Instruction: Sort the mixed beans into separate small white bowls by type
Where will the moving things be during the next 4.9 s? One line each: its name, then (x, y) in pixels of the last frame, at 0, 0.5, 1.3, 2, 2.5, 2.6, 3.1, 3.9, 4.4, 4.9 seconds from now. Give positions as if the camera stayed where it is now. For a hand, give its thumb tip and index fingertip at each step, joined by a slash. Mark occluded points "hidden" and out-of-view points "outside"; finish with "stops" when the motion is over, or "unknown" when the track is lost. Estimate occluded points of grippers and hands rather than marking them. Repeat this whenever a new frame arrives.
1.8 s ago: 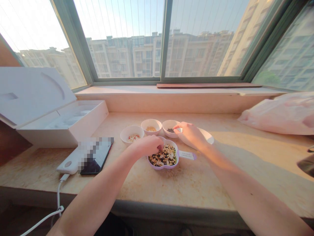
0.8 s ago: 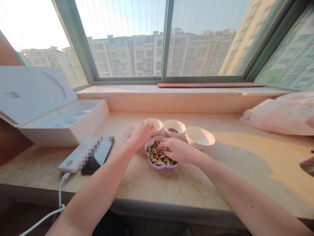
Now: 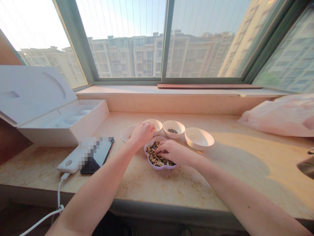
left hand: (152, 129)/(153, 132) (152, 130)/(154, 134) (152, 129)/(154, 132) (159, 137)/(163, 138) (156, 131)/(156, 135) (153, 129)/(153, 134) (149, 128)/(150, 131) (150, 128)/(152, 132) stops

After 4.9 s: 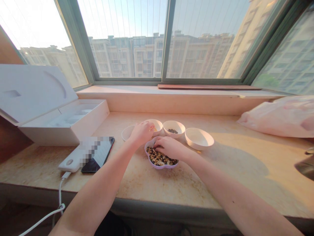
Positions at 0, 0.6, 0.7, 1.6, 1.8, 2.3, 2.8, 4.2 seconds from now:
black bean: (154, 147) (161, 134) (172, 127) hidden hidden hidden hidden hidden
flat white bean: hidden hidden hidden hidden (159, 150) (159, 143) (138, 133) hidden
left hand: (152, 129)/(154, 131) (152, 129)/(154, 132) (153, 130)/(155, 135) (156, 151)/(157, 155) (155, 150)/(157, 155) (156, 144)/(157, 150) (136, 134)/(135, 136) (157, 147)/(159, 153)
right hand: (156, 149)/(154, 153) (162, 135)/(161, 137) (172, 127)/(172, 130) (176, 129)/(175, 131) (176, 130)/(175, 131) (175, 131)/(174, 132) (166, 141)/(164, 143) (169, 143)/(165, 146)

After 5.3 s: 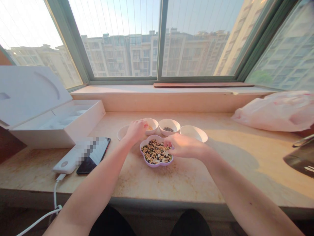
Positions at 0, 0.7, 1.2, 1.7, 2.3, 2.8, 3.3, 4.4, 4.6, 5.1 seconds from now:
small green mung bean: hidden hidden (160, 143) (160, 141) (175, 121) (190, 130) hidden hidden hidden hidden
yellow soybean: hidden hidden hidden hidden hidden hidden hidden (153, 131) (148, 126) hidden
left hand: (146, 126)/(146, 132) (147, 126)/(147, 130) (148, 127)/(148, 130) (148, 127)/(148, 132) (149, 128)/(150, 132) (152, 135)/(155, 138) (158, 145)/(160, 150) (153, 131)/(154, 135) (146, 128)/(148, 132) (145, 127)/(146, 132)
right hand: (171, 152)/(170, 153) (169, 150)/(164, 150) (164, 146)/(160, 144) (160, 144)/(161, 143) (174, 122)/(173, 122) (196, 134)/(190, 133) (187, 128)/(187, 129) (171, 131)/(170, 133) (167, 142)/(165, 144) (157, 150)/(155, 155)

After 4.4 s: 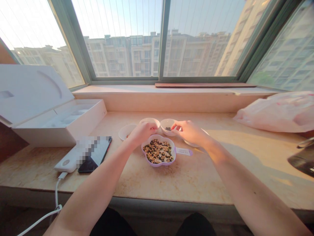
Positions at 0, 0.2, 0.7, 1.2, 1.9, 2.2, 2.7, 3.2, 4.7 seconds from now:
yellow soybean: (155, 130) (149, 125) hidden hidden hidden hidden hidden hidden hidden
black bean: hidden hidden hidden (156, 145) (174, 125) hidden hidden hidden hidden
left hand: (155, 130)/(156, 134) (148, 127)/(149, 131) stops
right hand: (173, 130)/(172, 132) (169, 141)/(167, 143) (159, 149)/(156, 155) (158, 144)/(156, 147) (175, 128)/(173, 130) (174, 127)/(172, 128) (174, 128)/(171, 129) (171, 131)/(169, 131) (172, 131)/(169, 132)

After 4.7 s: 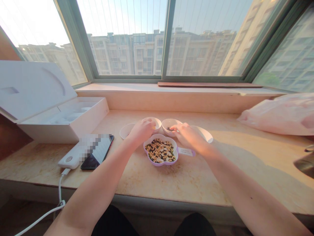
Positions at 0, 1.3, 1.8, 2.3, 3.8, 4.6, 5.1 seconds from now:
left hand: (155, 130)/(154, 131) (152, 141)/(151, 147) unknown
right hand: (174, 131)/(171, 132) (169, 145)/(168, 150) (165, 144)/(162, 147) (165, 144)/(165, 146) (169, 142)/(165, 145) (167, 145)/(166, 150) (168, 144)/(163, 144)

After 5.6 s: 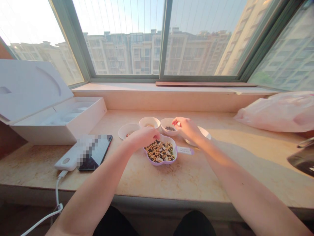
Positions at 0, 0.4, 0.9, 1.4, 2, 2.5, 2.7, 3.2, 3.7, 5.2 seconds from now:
flat white bean: hidden hidden (162, 143) (148, 127) (136, 135) hidden hidden hidden hidden hidden
left hand: (154, 139)/(157, 144) (156, 143)/(162, 148) (160, 143)/(159, 148) (145, 128)/(148, 131) (134, 137)/(134, 137) (133, 137)/(134, 137) (135, 136)/(133, 136) (136, 134)/(133, 132) (137, 129)/(137, 131) (150, 131)/(147, 133)
right hand: (175, 125)/(172, 126) (175, 125)/(173, 125) (173, 127)/(172, 127) (167, 136)/(166, 138) (166, 147)/(164, 149) (164, 147)/(161, 149) (164, 147)/(162, 150) (163, 144)/(161, 146) (164, 140)/(162, 142) (162, 140)/(160, 143)

